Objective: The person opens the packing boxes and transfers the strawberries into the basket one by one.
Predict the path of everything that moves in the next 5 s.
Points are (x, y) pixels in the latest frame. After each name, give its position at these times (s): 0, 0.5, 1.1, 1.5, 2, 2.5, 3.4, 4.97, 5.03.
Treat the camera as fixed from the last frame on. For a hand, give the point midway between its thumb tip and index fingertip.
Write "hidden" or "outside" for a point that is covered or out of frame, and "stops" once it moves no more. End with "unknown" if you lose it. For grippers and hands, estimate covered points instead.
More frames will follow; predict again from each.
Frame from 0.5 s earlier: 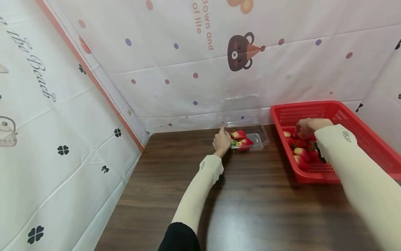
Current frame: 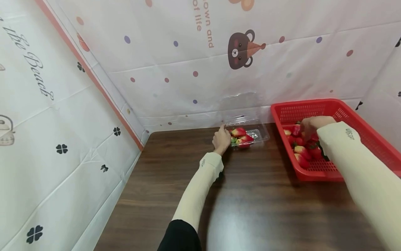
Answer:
strawberry with green leaves: hidden hidden hidden hidden (240, 140) (240, 141) (248, 129) hidden hidden
red and yellow strawberry: (239, 132) (239, 132) (239, 132) (235, 135) hidden hidden (255, 137) stops

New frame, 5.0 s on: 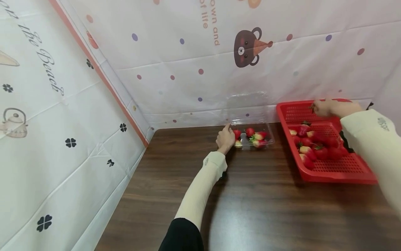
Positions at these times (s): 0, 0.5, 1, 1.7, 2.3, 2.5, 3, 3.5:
red strawberry: (250, 132) (250, 132) (250, 132) (250, 132) (247, 137) (246, 139) (253, 120) (277, 97)

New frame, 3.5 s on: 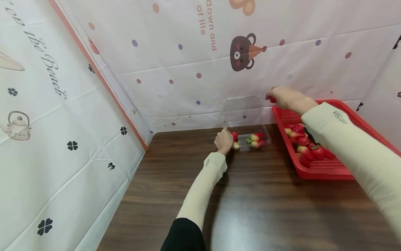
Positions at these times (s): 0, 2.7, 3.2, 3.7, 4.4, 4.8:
red and yellow strawberry: (257, 137) (257, 137) (257, 137) (252, 138) (246, 139) (246, 138)

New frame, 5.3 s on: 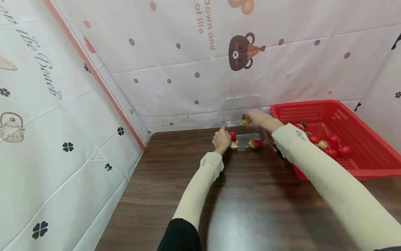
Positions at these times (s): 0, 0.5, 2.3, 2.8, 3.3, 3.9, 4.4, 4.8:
red and yellow strawberry: (246, 120) (261, 91) hidden hidden (321, 135) stops
right hand: (247, 122) (262, 93) unknown

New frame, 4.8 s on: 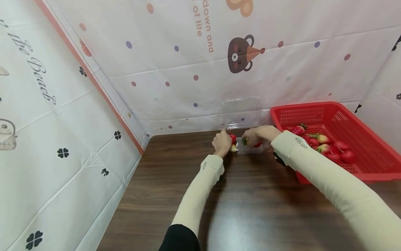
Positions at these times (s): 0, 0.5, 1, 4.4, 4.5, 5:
red and yellow strawberry: (251, 142) (256, 122) (275, 95) hidden hidden hidden
red strawberry: (233, 139) (233, 139) (233, 139) (231, 140) (232, 140) (247, 142)
right hand: (248, 144) (258, 129) (275, 100) (234, 141) (236, 142) (251, 146)

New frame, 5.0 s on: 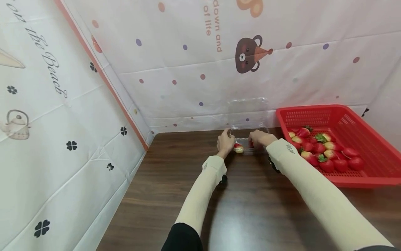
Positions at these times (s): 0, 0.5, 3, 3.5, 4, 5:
red strawberry: (252, 143) (254, 141) hidden (332, 137) stops

